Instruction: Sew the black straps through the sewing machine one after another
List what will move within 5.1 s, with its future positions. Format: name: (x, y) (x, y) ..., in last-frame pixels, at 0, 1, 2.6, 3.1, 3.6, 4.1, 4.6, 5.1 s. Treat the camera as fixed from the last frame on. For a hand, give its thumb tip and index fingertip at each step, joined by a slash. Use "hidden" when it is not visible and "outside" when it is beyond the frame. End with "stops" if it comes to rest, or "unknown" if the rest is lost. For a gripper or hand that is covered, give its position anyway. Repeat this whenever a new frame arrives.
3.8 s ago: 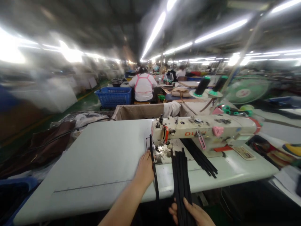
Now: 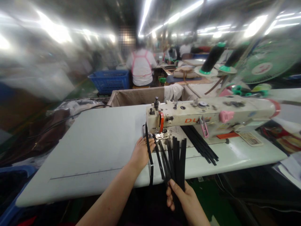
right hand: (170, 177)/(169, 185) (170, 184)/(172, 188) (162, 176)/(166, 172) (162, 174)/(165, 169) (163, 173)/(166, 176) (172, 179)/(169, 179) (169, 180)/(170, 181) (168, 178)/(170, 177)

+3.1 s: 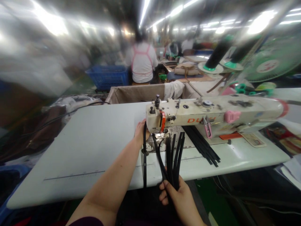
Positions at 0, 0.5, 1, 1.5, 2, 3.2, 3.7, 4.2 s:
bundle of black straps: (173, 166) (173, 168) (178, 171) (177, 173) (177, 172) (173, 169) stops
right hand: (162, 176)/(165, 171) (163, 176)/(166, 178) (172, 182)/(169, 181) (170, 184)/(170, 183) (169, 182)/(170, 178) (163, 175)/(166, 178) (161, 172)/(166, 174) (162, 173)/(167, 175)

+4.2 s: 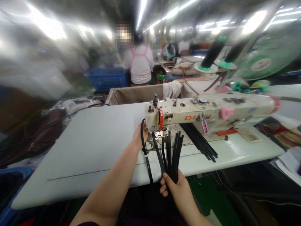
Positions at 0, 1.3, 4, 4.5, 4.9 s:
long black strap: (146, 156) (150, 152) (137, 160) (150, 156) (150, 154)
left hand: (148, 127)/(152, 123) (155, 145)/(156, 140) (148, 128)/(151, 126) (155, 144)/(157, 139) (155, 144)/(156, 140)
right hand: (162, 169)/(167, 171) (169, 179)/(170, 181) (162, 169)/(165, 168) (166, 172)/(166, 173) (171, 175)/(168, 179)

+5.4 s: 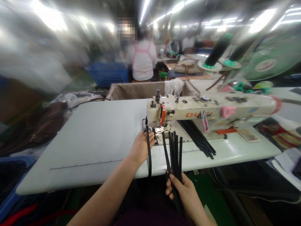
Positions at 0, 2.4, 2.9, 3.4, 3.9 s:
bundle of black straps: (175, 164) (172, 158) (173, 161) (175, 164) (175, 163)
right hand: (168, 171)/(168, 174) (162, 164)/(164, 162) (168, 166)/(166, 172) (171, 169)/(167, 172) (169, 171)/(168, 172)

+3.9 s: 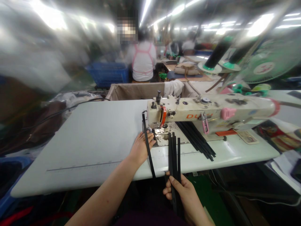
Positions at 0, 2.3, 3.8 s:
left hand: (153, 139)/(155, 137) (147, 117)/(149, 117) (137, 164)/(146, 153)
right hand: (169, 173)/(167, 173) (174, 175)/(171, 174) (172, 145)/(171, 141)

